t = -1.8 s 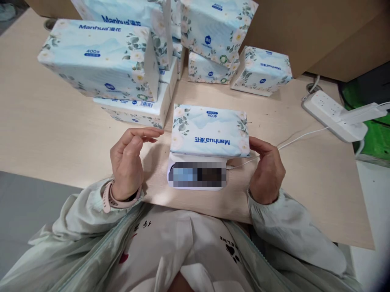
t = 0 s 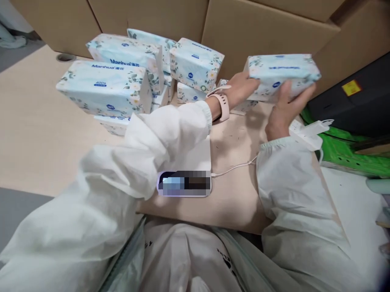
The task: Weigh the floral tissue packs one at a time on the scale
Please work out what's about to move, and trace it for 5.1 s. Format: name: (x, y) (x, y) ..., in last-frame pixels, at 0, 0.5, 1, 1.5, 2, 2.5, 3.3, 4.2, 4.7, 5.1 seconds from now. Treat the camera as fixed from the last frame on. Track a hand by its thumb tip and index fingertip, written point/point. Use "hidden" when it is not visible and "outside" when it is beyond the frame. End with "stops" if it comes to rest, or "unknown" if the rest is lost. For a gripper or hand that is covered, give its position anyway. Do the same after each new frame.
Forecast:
floral tissue pack: (282, 75) (245, 75) stops
floral tissue pack: (105, 88) (105, 88) (108, 86) (188, 135) (189, 134) (189, 134) (230, 118) (237, 118) stops
floral tissue pack: (114, 125) (114, 125) (114, 125) (114, 125) (114, 125) (114, 125) (114, 125) (114, 125) (176, 123) (263, 100)
right hand: (285, 81)/(303, 72) (279, 86)/(282, 78) (158, 102)/(156, 82) (224, 163)/(223, 139) (238, 159)/(226, 149) (235, 160)/(225, 150) (237, 134)/(251, 113) (150, 123)/(152, 133) (214, 149)/(207, 121) (235, 155)/(230, 141)

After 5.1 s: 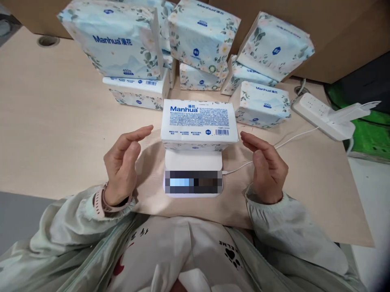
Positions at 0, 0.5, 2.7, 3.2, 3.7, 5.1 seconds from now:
floral tissue pack: (116, 41) (116, 41) (116, 41) (163, 88) (202, 128) (202, 128)
left hand: (136, 141)/(147, 131) (135, 139)/(143, 136) (2, 20)/(62, 8) unknown
right hand: (251, 152)/(246, 135) (248, 155)/(239, 145) (170, 44)/(168, 42) unknown

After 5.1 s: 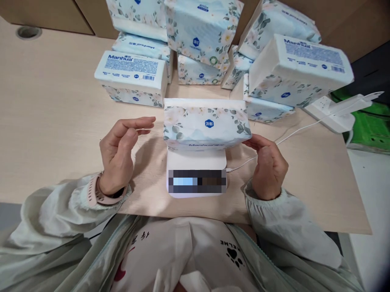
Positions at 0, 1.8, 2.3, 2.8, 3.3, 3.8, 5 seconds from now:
floral tissue pack: (206, 124) (205, 117) (211, 78) (201, 84) stops
floral tissue pack: (132, 78) (132, 78) (132, 78) (132, 78) (122, 72) (200, 138) (206, 136)
left hand: (135, 126)/(148, 123) (180, 131)/(169, 107) (189, 81)/(180, 88) (98, 43)/(99, 44) (17, 43)/(110, 74) (141, 149)/(158, 135) (117, 125)/(142, 142)
right hand: (261, 147)/(246, 136) (225, 148)/(229, 115) (222, 95)/(229, 69) (198, 87)/(189, 87) (145, 64)/(157, 64) (247, 182)/(244, 138) (256, 147)/(254, 143)

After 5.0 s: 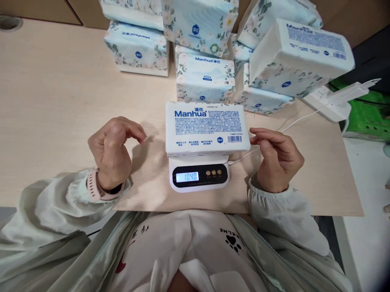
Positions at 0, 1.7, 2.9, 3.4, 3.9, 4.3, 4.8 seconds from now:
floral tissue pack: (207, 129) (202, 128) (27, 65) stops
floral tissue pack: (133, 10) (133, 10) (133, 10) (134, 14) (139, 26) (199, 122) (201, 123)
left hand: (117, 121)/(144, 138) (172, 163)/(158, 98) outside unknown
right hand: (259, 139)/(256, 134) (242, 149)/(237, 132) (132, 29)/(152, 20) unknown

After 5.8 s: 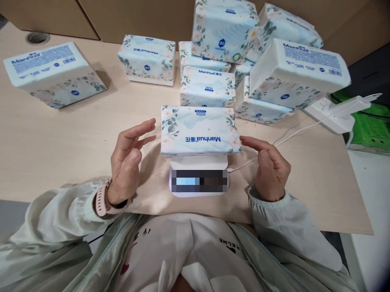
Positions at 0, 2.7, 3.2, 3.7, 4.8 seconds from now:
floral tissue pack: (55, 75) (125, 102) (113, 98) stops
floral tissue pack: (200, 131) (99, 52) (96, 48) stops
floral tissue pack: (147, 59) (158, 54) (161, 34) (203, 145) (204, 141)
left hand: (132, 154)/(146, 125) (66, 61)/(60, 46) unknown
right hand: (259, 151)/(244, 140) (150, 62)/(144, 6) (195, 124)/outside (207, 177)/(206, 107) (272, 156)/(278, 124)

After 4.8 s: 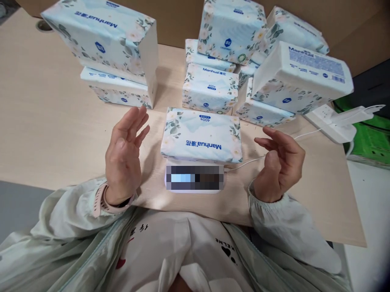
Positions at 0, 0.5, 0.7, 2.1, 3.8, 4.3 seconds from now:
floral tissue pack: (202, 137) (202, 137) (202, 137) (95, 111) (126, 87) (129, 65)
left hand: (114, 143)/(134, 109) (121, 143)/(141, 113) (128, 142)/(146, 115) unknown
right hand: (269, 157)/(278, 126) (268, 153)/(270, 132) (269, 152)/(270, 133) (125, 132)/(128, 122) (142, 89)/(159, 67) (225, 99)/(232, 71)

